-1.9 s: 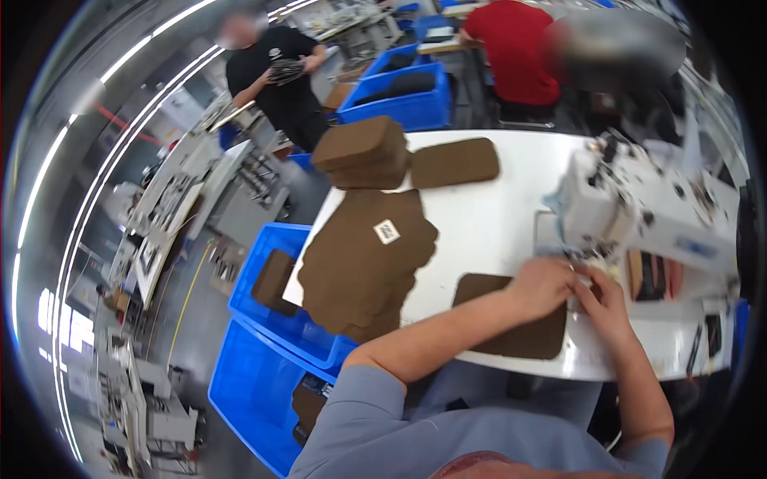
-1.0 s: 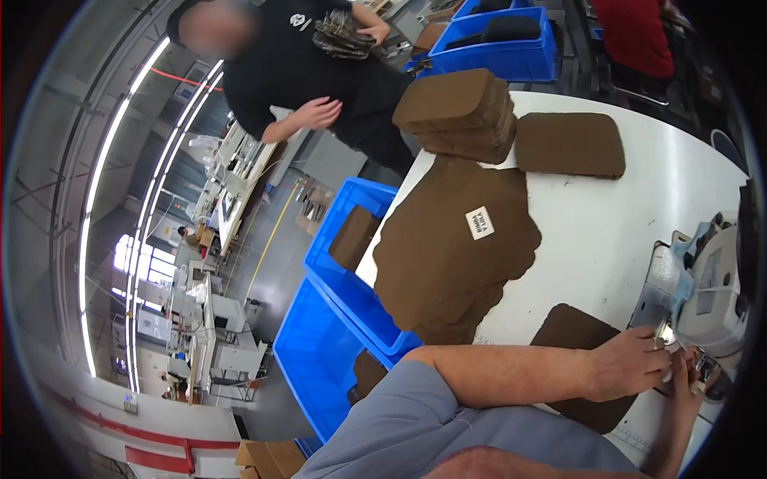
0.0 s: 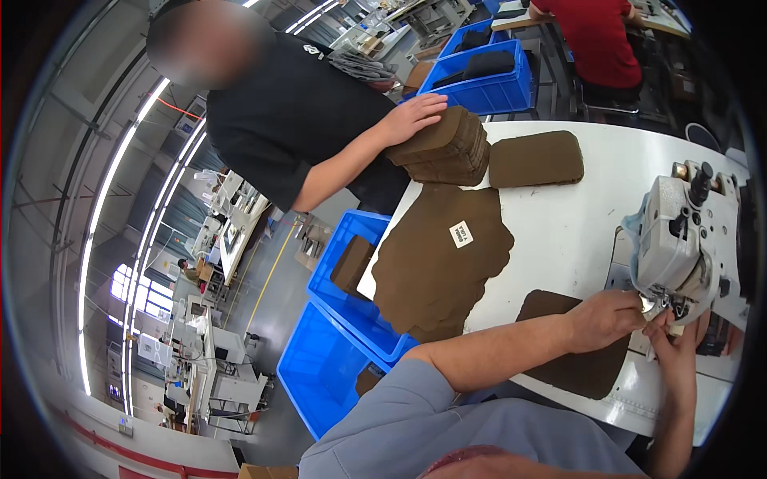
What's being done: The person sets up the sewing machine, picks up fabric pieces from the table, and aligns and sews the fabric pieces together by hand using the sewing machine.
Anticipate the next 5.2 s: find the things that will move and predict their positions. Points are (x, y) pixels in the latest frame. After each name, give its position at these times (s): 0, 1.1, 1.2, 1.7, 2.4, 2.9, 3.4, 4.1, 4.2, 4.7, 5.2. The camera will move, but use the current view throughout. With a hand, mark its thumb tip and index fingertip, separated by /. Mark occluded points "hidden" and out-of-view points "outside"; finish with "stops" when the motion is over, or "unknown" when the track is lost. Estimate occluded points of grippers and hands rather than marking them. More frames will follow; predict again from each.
left hand: (632, 330)/(638, 325) outside/(263, 461) (332, 445)/(248, 335) (338, 371)/(347, 263) outside/(481, 407) (602, 434)/(589, 398) (629, 353)/(649, 324) (631, 338)/(647, 307) (633, 332)/(649, 307) (636, 317)/(643, 306) (636, 313)/(641, 308)
right hand: (650, 327)/(655, 332) (643, 336)/(642, 343) (642, 333)/(643, 339) (643, 340)/(646, 342) (643, 332)/(647, 341) (638, 327)/(639, 327) (641, 323)/(640, 322) (649, 322)/(645, 326) (651, 322)/(648, 327) stops

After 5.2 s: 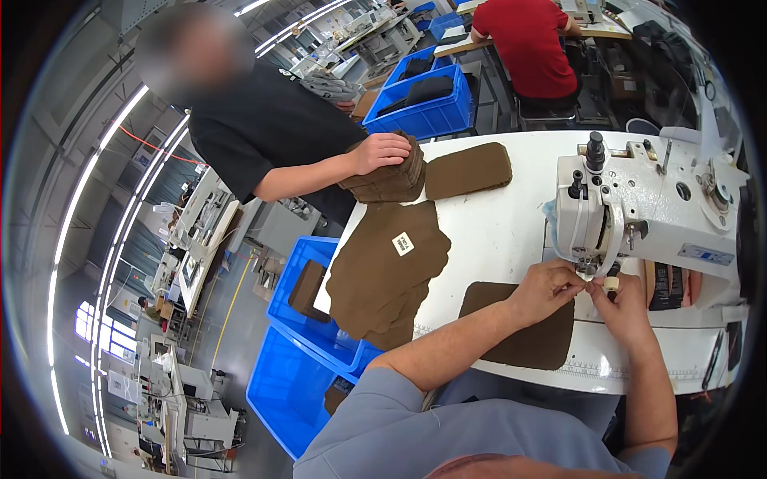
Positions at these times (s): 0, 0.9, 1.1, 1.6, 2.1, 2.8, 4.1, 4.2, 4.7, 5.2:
small thin screwdriver: (586, 283) (582, 282) (583, 281) (578, 279) (577, 279) (579, 278) (588, 317) (588, 316) (594, 319) (585, 318)
left hand: (578, 287)/(582, 282) (579, 288)/(582, 282) (579, 287)/(582, 283) (575, 283)/(579, 279) (573, 287)/(572, 283) (574, 290)/(576, 281) (301, 185)/(338, 126) (286, 195)/(324, 133) (272, 207)/(311, 142) (291, 281)/(376, 153)
right hand: (592, 287)/(595, 292) (589, 286)/(595, 287) (590, 285)/(596, 284) (587, 286)/(590, 291) (581, 282)/(591, 295) (585, 284)/(590, 288) (581, 309)/(586, 313) (581, 309)/(587, 314) (586, 308)/(590, 312) (579, 314)/(583, 317)

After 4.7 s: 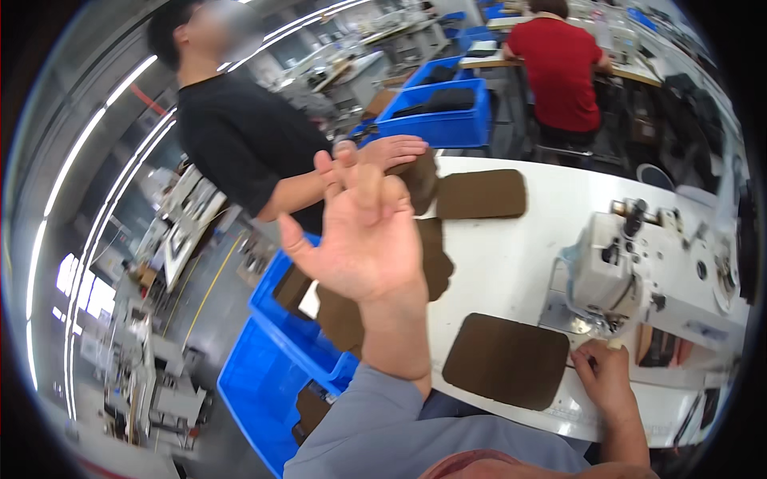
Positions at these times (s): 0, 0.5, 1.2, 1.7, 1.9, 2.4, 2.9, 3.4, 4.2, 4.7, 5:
small thin screwdriver: (579, 365) (571, 364) (565, 362) (567, 361) (567, 360) (568, 363) (569, 363) (570, 365) (570, 364) (574, 360) (570, 338)
left hand: (268, 219)/(321, 150) (300, 350)/(414, 195) (263, 414)/(275, 327) (553, 397)/(565, 386) (558, 350)/(575, 327) (558, 356)/(559, 350) (559, 353)/(559, 347) (564, 329)/(540, 323) (560, 322)/(547, 322) (560, 330)/(560, 326) (558, 337)/(553, 331)
right hand: (573, 354)/(576, 358) (565, 359)/(568, 362) (560, 360)/(564, 361) (564, 357)/(569, 358) (568, 356)/(571, 359) (569, 357)/(572, 360) (570, 356)/(571, 359) (566, 358)/(570, 364) (565, 355)/(570, 360) (567, 351)/(574, 355) (571, 337)/(577, 335)

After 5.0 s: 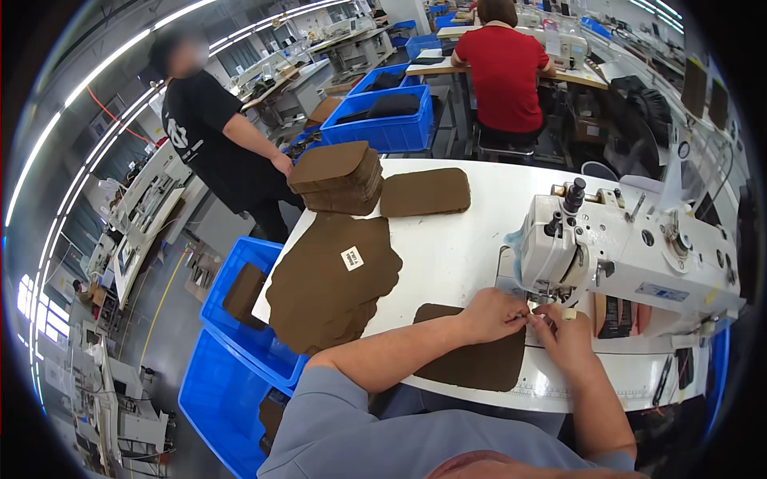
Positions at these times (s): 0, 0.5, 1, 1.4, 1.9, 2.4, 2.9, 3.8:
small thin screwdriver: (536, 321) (544, 309) (547, 312) (548, 312) (545, 323) (548, 313) stops
left hand: (523, 321)/(518, 316) (526, 332)/(524, 330) (527, 343)/(524, 340) (530, 339)/(534, 334) (527, 322)/(530, 318) (530, 312)/(531, 309) stops

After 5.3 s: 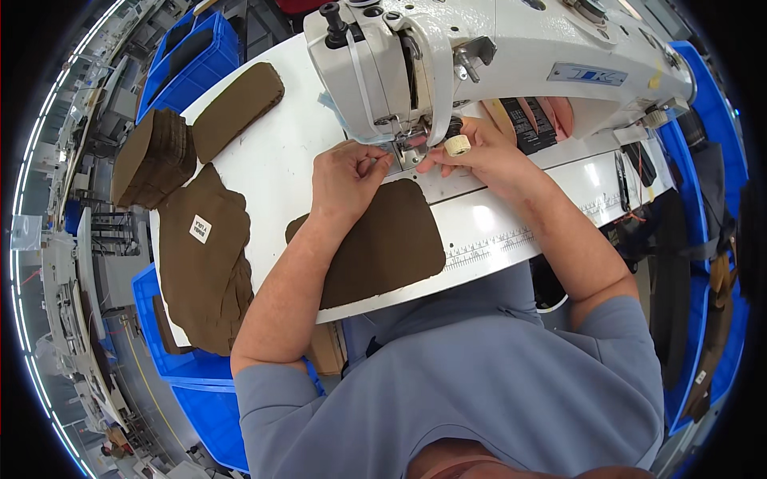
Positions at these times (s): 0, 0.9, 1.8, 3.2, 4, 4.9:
small thin screwdriver: (430, 148) (437, 159) (423, 144) (439, 151) (456, 174) (454, 175)
left hand: (386, 158)/(378, 158) (383, 162)/(374, 157) (368, 154)/(361, 153) (385, 149)/(380, 149) (380, 145)/(376, 142) (384, 148)/(382, 146)
right hand: (433, 159)/(417, 143) (438, 166)/(427, 165) (427, 153)/(428, 136) (432, 160)/(436, 149) (452, 183)/(458, 177) (454, 185)/(459, 178)

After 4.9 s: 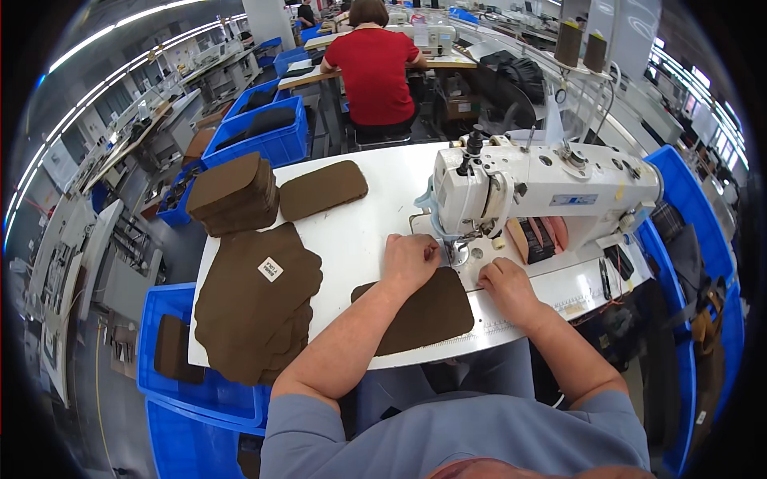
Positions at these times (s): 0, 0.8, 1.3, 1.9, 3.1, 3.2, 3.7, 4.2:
small thin screwdriver: (483, 278) (525, 270) (536, 271) (559, 264) (630, 284) (631, 282) hidden hidden
left hand: (436, 252)/(434, 252) (432, 251)/(430, 248) (428, 250)/(425, 247) (425, 250)/(424, 247) (424, 255)/(418, 251) (421, 254)/(416, 252) (423, 262)/(422, 260) (428, 270)/(425, 270)
right hand: (482, 285)/(486, 280) (523, 274)/(529, 272) (531, 276)/(540, 271) (556, 265)/(561, 265) (625, 281)/(629, 279) (627, 281)/(632, 279) (636, 269)/(636, 267) (622, 245)/(623, 244)

